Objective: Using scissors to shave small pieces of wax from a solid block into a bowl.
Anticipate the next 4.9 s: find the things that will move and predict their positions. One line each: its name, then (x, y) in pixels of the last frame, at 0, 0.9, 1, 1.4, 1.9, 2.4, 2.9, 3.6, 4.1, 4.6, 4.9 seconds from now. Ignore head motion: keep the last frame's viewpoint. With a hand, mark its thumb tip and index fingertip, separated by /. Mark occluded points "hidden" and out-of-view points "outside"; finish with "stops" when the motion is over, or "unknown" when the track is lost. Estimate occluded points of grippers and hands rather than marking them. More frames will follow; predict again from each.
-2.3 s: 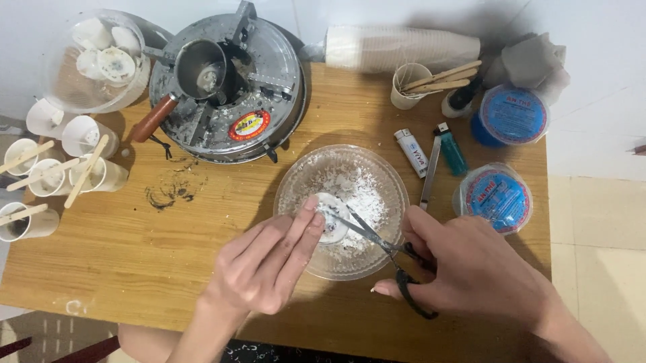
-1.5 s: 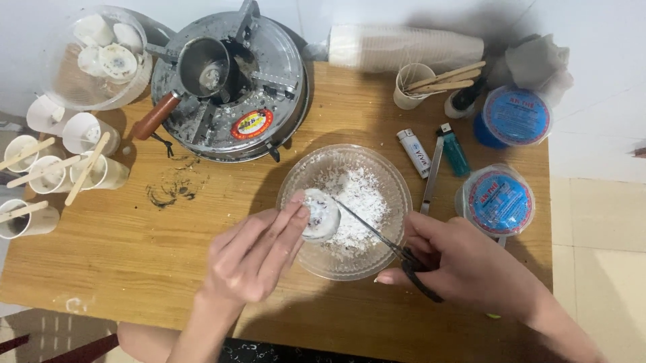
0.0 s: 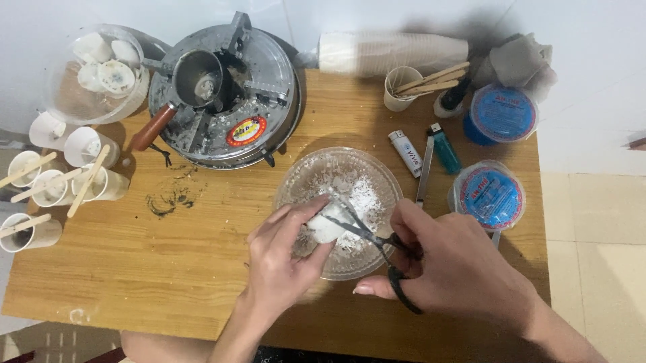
white wax block: (329, 221) (325, 209) (327, 208) (334, 219) (319, 216) (314, 212) (329, 219) (331, 222) (324, 218) (338, 223) (328, 221)
left hand: (326, 233)/(323, 204) (339, 224)/(314, 219) (341, 223)/(316, 216) (345, 232)/(324, 224) (333, 230)/(310, 219) (324, 225)/(301, 212) (337, 226)/(320, 211) (340, 228)/(320, 220) (335, 229)/(314, 220) (349, 230)/(329, 218) (341, 229)/(320, 213)
right hand: (359, 290)/(411, 245) (365, 289)/(416, 224) (361, 290)/(411, 216) (360, 278)/(418, 228) (371, 277)/(427, 253) (371, 286)/(431, 252) (365, 279)/(425, 252) (356, 293)/(404, 242) (366, 276)/(434, 270) (360, 274)/(423, 258) (364, 272)/(432, 263)

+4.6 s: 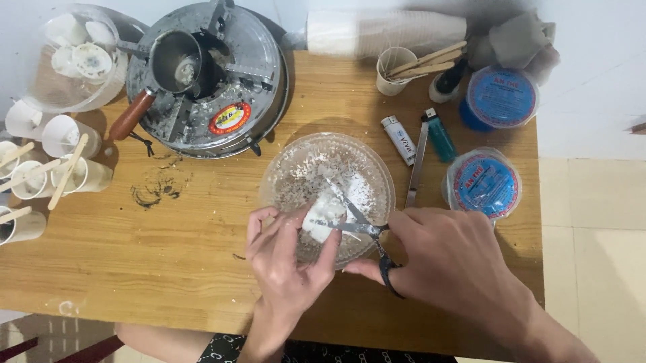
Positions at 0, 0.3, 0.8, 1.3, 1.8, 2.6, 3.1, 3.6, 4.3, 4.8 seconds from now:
white wax block: (324, 216) (314, 213) (314, 212) (317, 213) (311, 207) (315, 208) (312, 208) (318, 210) (321, 214) (306, 206)
left hand: (336, 222)/(314, 211) (327, 221)/(305, 205) (326, 221)/(305, 204) (326, 224)/(308, 206) (314, 223)/(299, 204) (318, 220)/(304, 204) (322, 219)/(305, 205) (329, 218)/(307, 199) (333, 222)/(309, 217) (316, 218)/(295, 209)
right hand: (349, 267)/(414, 250) (352, 264)/(422, 255) (354, 265)/(425, 255) (347, 274)/(416, 246) (350, 278)/(420, 247) (349, 276)/(413, 244) (353, 272)/(425, 255) (351, 264)/(423, 252) (346, 257)/(412, 246) (355, 253)/(414, 248)

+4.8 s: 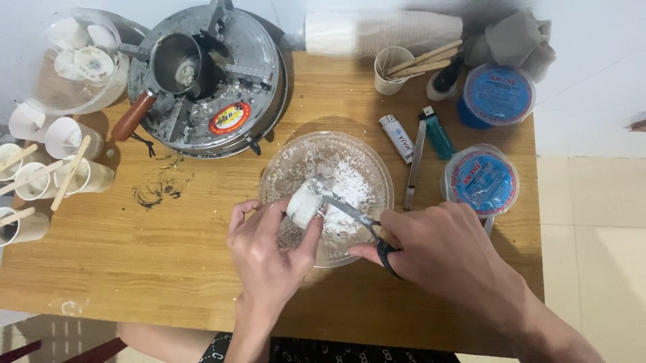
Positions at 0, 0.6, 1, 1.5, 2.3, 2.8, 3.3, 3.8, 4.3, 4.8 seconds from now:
white wax block: (306, 204) (317, 209) (314, 207) (318, 210) (318, 214) (315, 213) (313, 208) (317, 211) (319, 209) (307, 205)
left hand: (316, 215)/(295, 206) (330, 219)/(308, 210) (322, 216)/(303, 205) (330, 217)/(311, 202) (330, 220)/(311, 203) (322, 222)/(305, 204) (327, 214)/(310, 194) (330, 215)/(313, 195) (328, 222)/(309, 196) (318, 207)/(300, 196)
right hand: (355, 250)/(413, 244) (353, 254)/(415, 245) (349, 267)/(416, 240) (356, 258)/(414, 245) (356, 260)/(418, 254) (345, 289)/(417, 252) (351, 261)/(421, 253) (350, 268)/(417, 249) (345, 279)/(414, 241) (349, 260)/(416, 247)

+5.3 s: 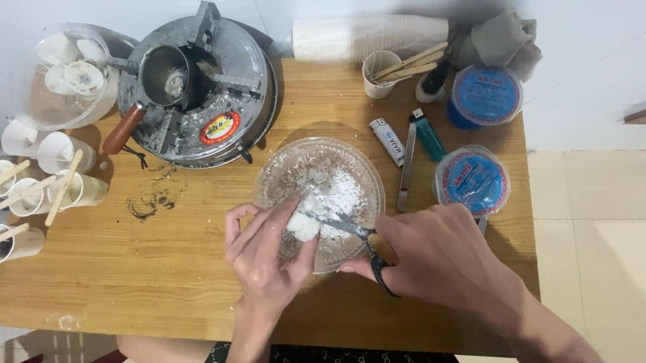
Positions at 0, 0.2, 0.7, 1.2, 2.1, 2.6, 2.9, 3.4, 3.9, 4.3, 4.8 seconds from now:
white wax block: (306, 220) (303, 215) (307, 223) (295, 215) (305, 220) (303, 215) (305, 216) (295, 206) (310, 224) (313, 220) (309, 212)
black-handled scissors: (361, 233) (361, 231) (361, 228) (360, 220) (360, 234) (363, 230) (365, 230) (368, 225) (359, 232) (364, 225) (357, 222)
left hand: (313, 225)/(300, 203) (314, 218)/(296, 201) (309, 230)/(306, 205) (300, 226)/(297, 196) (305, 239)/(308, 206) (304, 235)/(308, 198) (308, 234)/(307, 202) (302, 220)/(291, 198) (314, 241)/(307, 216) (321, 237)/(315, 205) (321, 218)/(300, 202)
right hand: (345, 265)/(406, 249) (346, 262)/(409, 254) (341, 282)/(404, 237) (344, 261)/(413, 237) (342, 288)/(410, 248) (347, 285)/(412, 249) (351, 270)/(415, 246) (347, 284)/(415, 249) (338, 291)/(407, 242) (344, 276)/(416, 245) (331, 276)/(405, 246)

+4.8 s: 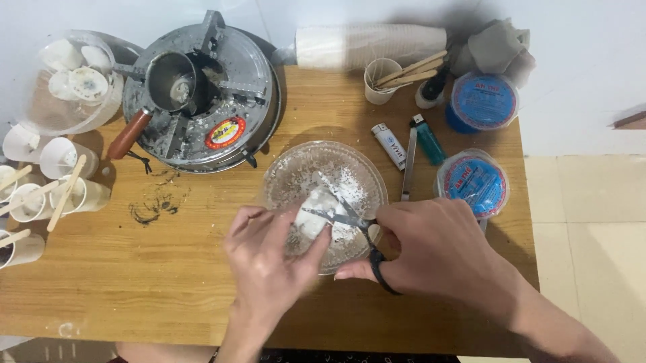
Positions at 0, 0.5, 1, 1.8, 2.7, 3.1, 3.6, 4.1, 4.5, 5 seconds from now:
white wax block: (316, 214) (307, 215) (316, 219) (313, 223) (309, 208) (302, 205) (310, 210) (304, 204) (309, 210) (309, 205)
left hand: (327, 220)/(307, 204) (319, 220)/(297, 208) (330, 225)/(306, 212) (322, 231)/(301, 220) (319, 229)/(311, 219) (311, 227)/(290, 238) (321, 238)/(324, 215) (317, 229)/(281, 239) (321, 236)/(323, 220) (317, 231)/(307, 231)
right hand: (337, 278)/(409, 247) (347, 255)/(411, 252) (338, 268)/(413, 249) (332, 279)/(404, 248) (338, 254)/(405, 226) (346, 244)/(415, 235) (336, 257)/(405, 230) (347, 231)/(408, 230) (343, 247)/(404, 228) (353, 233)/(414, 232)

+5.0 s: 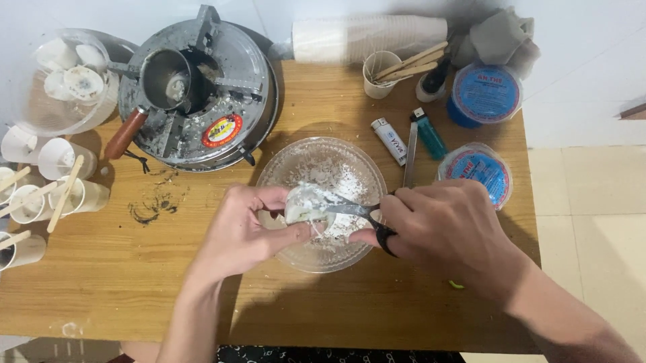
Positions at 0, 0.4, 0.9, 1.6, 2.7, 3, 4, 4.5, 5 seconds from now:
white wax block: (307, 204) (311, 210) (306, 199) (287, 213) (324, 203) (334, 201) (315, 209) (308, 208) (310, 212)
black-handled scissors: (364, 211) (363, 217) (370, 214) (384, 215) (387, 207) (385, 207) (395, 208) (411, 231) (370, 237)
left hand: (315, 231)/(305, 230) (320, 237)/(323, 223) (315, 221)/(292, 227) (284, 221)/(276, 196) (316, 204)/(329, 191) (322, 200)/(337, 189) (323, 235)/(304, 209) (321, 226)/(304, 210) (333, 246)/(298, 182)
right hand: (352, 232)/(414, 230) (344, 249)/(414, 232) (356, 231)/(418, 235) (405, 232)/(423, 206) (425, 208)/(399, 161) (419, 209)/(390, 151) (387, 243)/(438, 211) (386, 275)/(443, 239) (343, 285)/(405, 254)

